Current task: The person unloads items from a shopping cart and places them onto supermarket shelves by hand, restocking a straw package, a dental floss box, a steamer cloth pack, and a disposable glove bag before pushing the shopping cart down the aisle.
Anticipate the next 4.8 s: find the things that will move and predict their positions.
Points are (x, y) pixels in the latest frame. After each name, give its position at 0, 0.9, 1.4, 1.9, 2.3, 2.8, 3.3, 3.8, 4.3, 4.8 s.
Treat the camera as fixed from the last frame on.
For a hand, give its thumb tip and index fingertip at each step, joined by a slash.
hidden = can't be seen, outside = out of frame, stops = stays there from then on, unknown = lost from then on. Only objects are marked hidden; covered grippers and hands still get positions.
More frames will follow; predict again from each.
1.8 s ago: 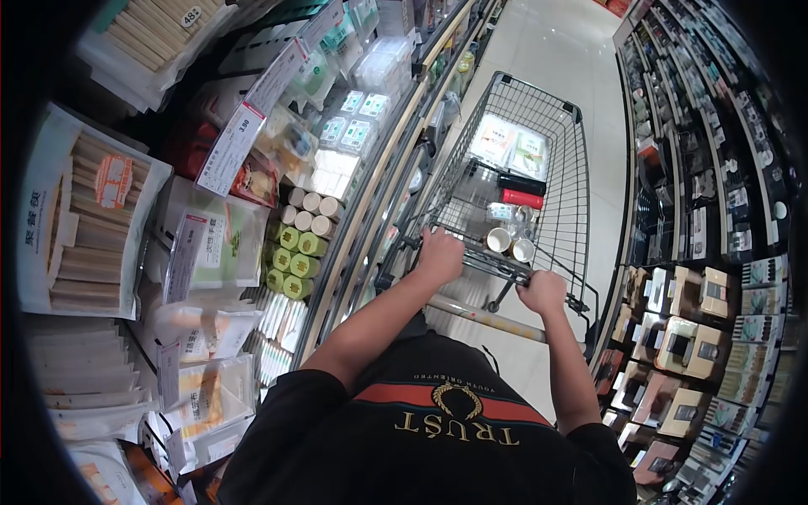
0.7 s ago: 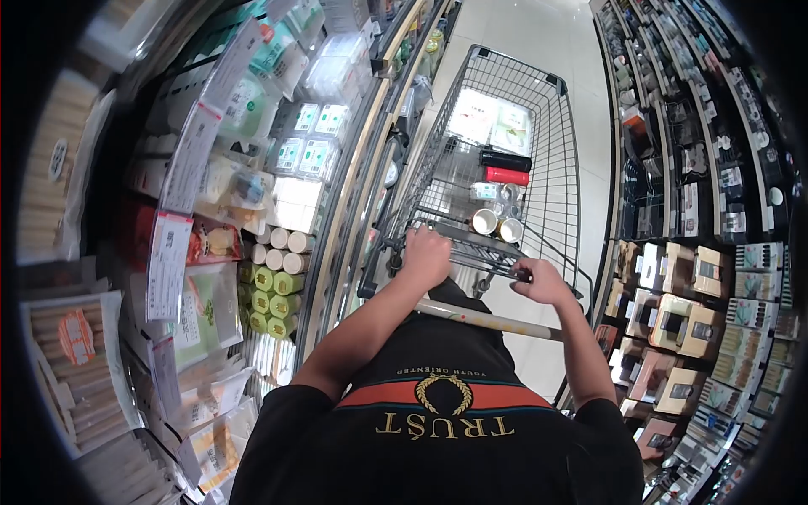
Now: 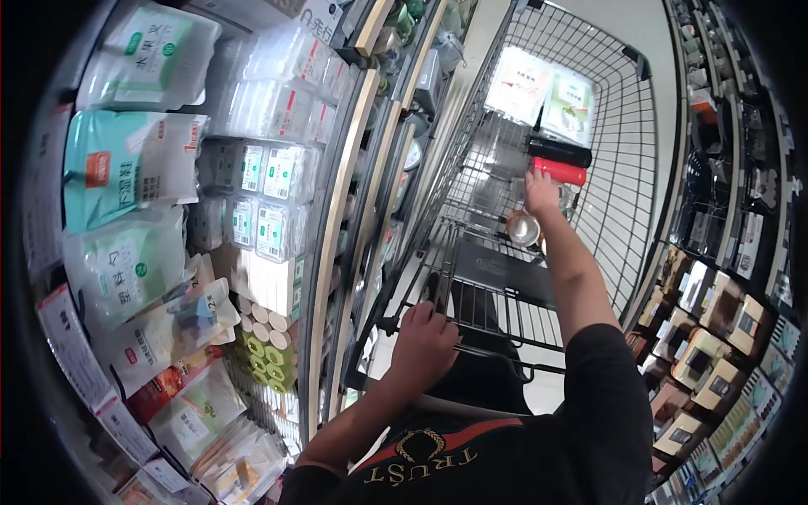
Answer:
wire shopping cart: (537, 189) (547, 171) (554, 145) stops
clear dental floss box: (545, 196) (519, 210) (360, 354) (323, 388) (323, 397) (322, 403) (312, 421) (299, 429) (297, 437) (292, 439)
left hand: (456, 345)/(448, 336) (456, 376)/(447, 348) (305, 456)/(292, 432) (277, 487)/(266, 469) (279, 490)/(267, 469) (303, 492)/(270, 471) (294, 491)/(267, 487) (288, 485)/(262, 482) (287, 480)/(260, 476) (285, 479)/(259, 472)
right hand: (530, 195)/(530, 176) (507, 273)/(500, 221) (328, 471)/(263, 461) (289, 492)/(248, 462) (290, 495)/(253, 462) (294, 496)/(255, 465) (292, 504)/(254, 477) (279, 497)/(249, 477) (271, 492)/(249, 472) (274, 490)/(253, 462)

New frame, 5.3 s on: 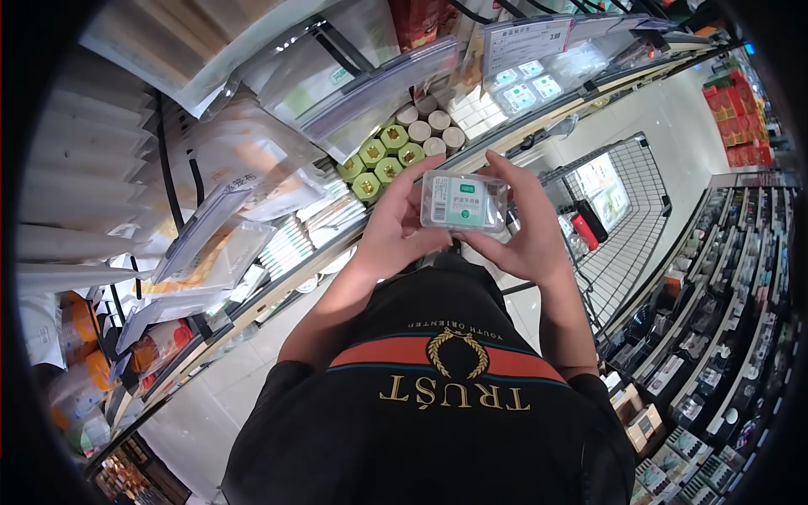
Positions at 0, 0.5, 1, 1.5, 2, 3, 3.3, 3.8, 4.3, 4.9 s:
clear dental floss box: (465, 202) (516, 186) (546, 171) (552, 158) (548, 68) (532, 65) stops
left hand: (452, 227)/(443, 167) (510, 216)/(489, 162) (543, 197)/(520, 158) (554, 185)/(534, 141) (548, 195)/(526, 156) (534, 209)/(519, 179) (532, 205)/(519, 177) (578, 212)/(590, 191) (585, 234)/(590, 224) (588, 226)/(592, 217)
right hand: (469, 232)/(490, 154) (524, 222)/(535, 146) (558, 209)/(550, 148) (565, 177)/(557, 136) (558, 89)/(542, 62) (539, 70)/(536, 69) (577, 99)/(566, 73) (621, 253)/(627, 247) (598, 270)/(602, 278) (604, 269)/(606, 271)

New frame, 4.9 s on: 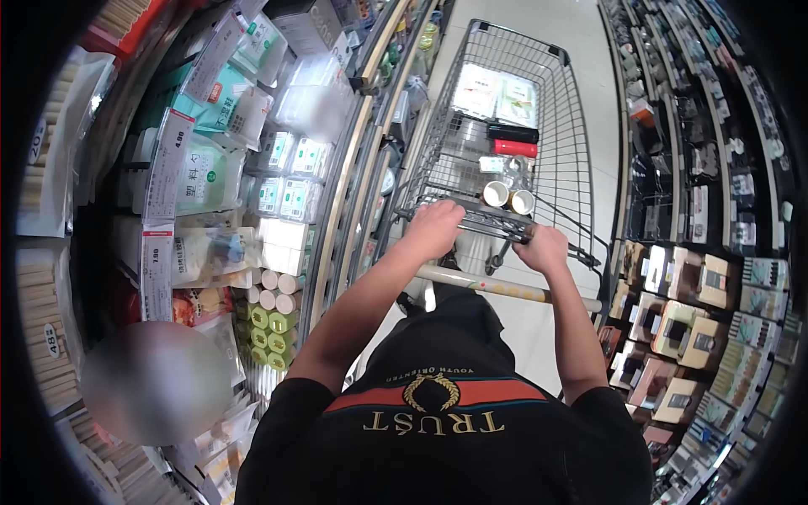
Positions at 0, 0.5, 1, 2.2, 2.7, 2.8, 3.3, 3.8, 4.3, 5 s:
wire shopping cart: (505, 149) (505, 131) (509, 129) (503, 120) stops
clear dental floss box: (491, 164) (491, 164) (491, 164) (489, 153) (486, 152) (482, 156) (396, 212) (359, 235) (344, 258) (341, 272)
left hand: (460, 231)/(456, 218) (465, 213)/(461, 197) (464, 203)/(457, 195) (460, 187)/(457, 182) (472, 184)/(468, 159) (470, 180)/(461, 153) (382, 208)/(377, 193) (308, 277)/(310, 262) (270, 324)/(271, 299) (301, 346)/(264, 328)
right hand: (518, 247)/(525, 242) (521, 231)/(530, 226) (525, 150)/(522, 146) (493, 144)/(492, 123) (501, 142)/(494, 110) (496, 142)/(489, 106) (394, 222)/(362, 178) (330, 293)/(294, 228) (293, 308)/(267, 268) (286, 350)/(259, 299)

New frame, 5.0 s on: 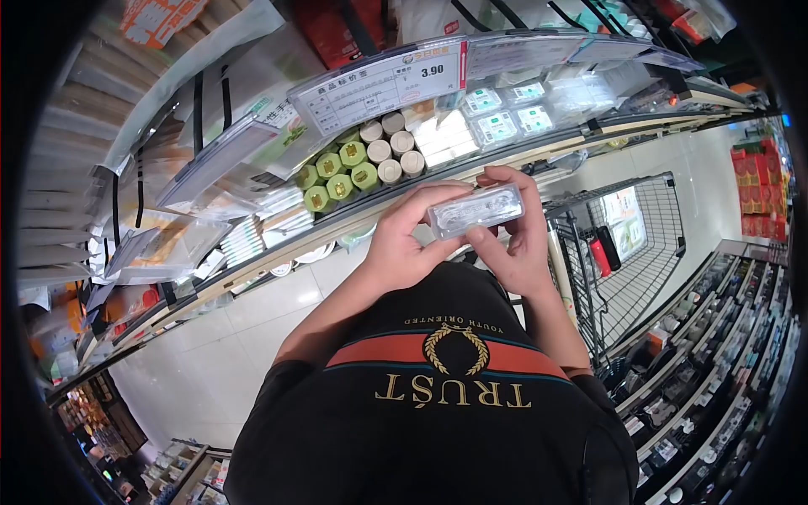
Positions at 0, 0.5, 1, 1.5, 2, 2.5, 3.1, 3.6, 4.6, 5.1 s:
clear dental floss box: (475, 211) (460, 222) (430, 232) (466, 219) (510, 208) (521, 216) (539, 229) (550, 229) (558, 219) (539, 217)
left hand: (461, 238)/(464, 189) (441, 242)/(450, 204) (418, 250)/(423, 211) (457, 241)/(459, 199) (502, 230)/(493, 196) (510, 229)/(486, 181) (524, 260)/(512, 205) (530, 249)/(526, 209) (539, 238)/(531, 196) (522, 241)/(513, 190)
right hand: (468, 229)/(492, 170) (442, 251)/(475, 186) (428, 244)/(451, 195) (470, 230)/(486, 181) (517, 229)/(529, 178) (526, 244)/(537, 189) (559, 243)/(552, 197) (566, 235)/(555, 210) (570, 232)/(561, 199) (545, 232)/(535, 190)

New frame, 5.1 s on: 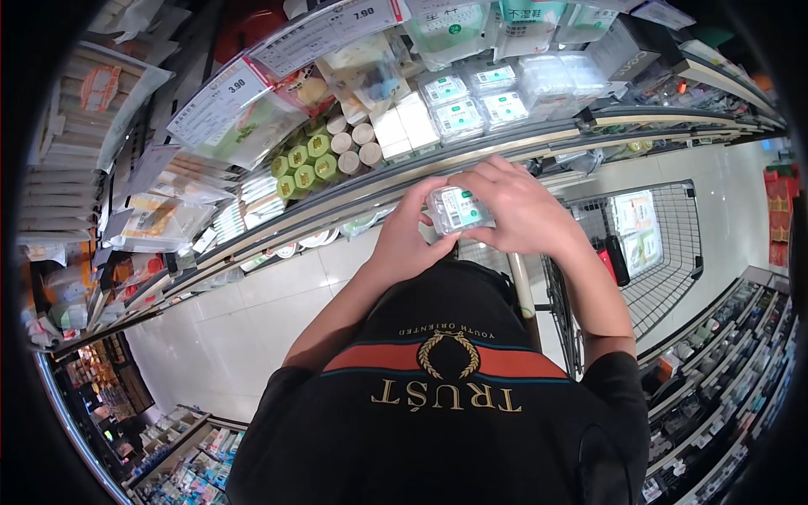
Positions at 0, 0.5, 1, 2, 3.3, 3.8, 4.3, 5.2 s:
wire shopping cart: (619, 256) (619, 256) (619, 256) (618, 262) (600, 258) (599, 257) (602, 264) (574, 279)
clear dental floss box: (458, 210) (462, 87) (462, 83) (496, 75) stops
white and orange steamer cloth pack: (633, 211) (633, 211) (633, 211) (633, 211) (626, 217) (626, 213) (643, 256) (286, 238)
left hand: (454, 237)/(442, 180) (418, 243)/(393, 190) (406, 246)/(384, 197) (549, 282)/(572, 269) (528, 299)/(534, 286) (524, 300)/(532, 287) (510, 300)/(515, 288) (282, 287)/(289, 268)
right hand: (475, 228)/(458, 178) (458, 97)/(445, 76) (457, 96)/(451, 82) (573, 302)/(578, 303) (615, 235)/(609, 239) (614, 223)/(612, 229) (638, 289)/(637, 282) (323, 293)/(323, 285)

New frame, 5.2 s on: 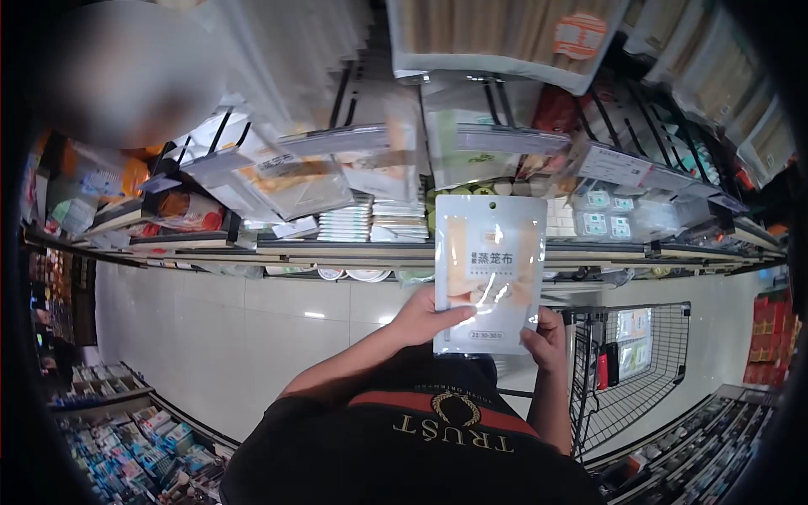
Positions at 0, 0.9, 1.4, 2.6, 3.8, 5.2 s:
white and orange steamer cloth pack: (487, 274) (374, 239) (375, 246) (325, 247) (373, 252) (373, 249)
left hand: (469, 318)/(478, 302) (350, 263)/(361, 255) (352, 268)/(363, 261) (333, 273)/(352, 262) unknown
right hand: (523, 333)/(519, 326) (401, 286)/(403, 268) (405, 292)/(406, 273) (347, 330)/(337, 288) (393, 270)/(392, 257) (390, 247)/(391, 233)

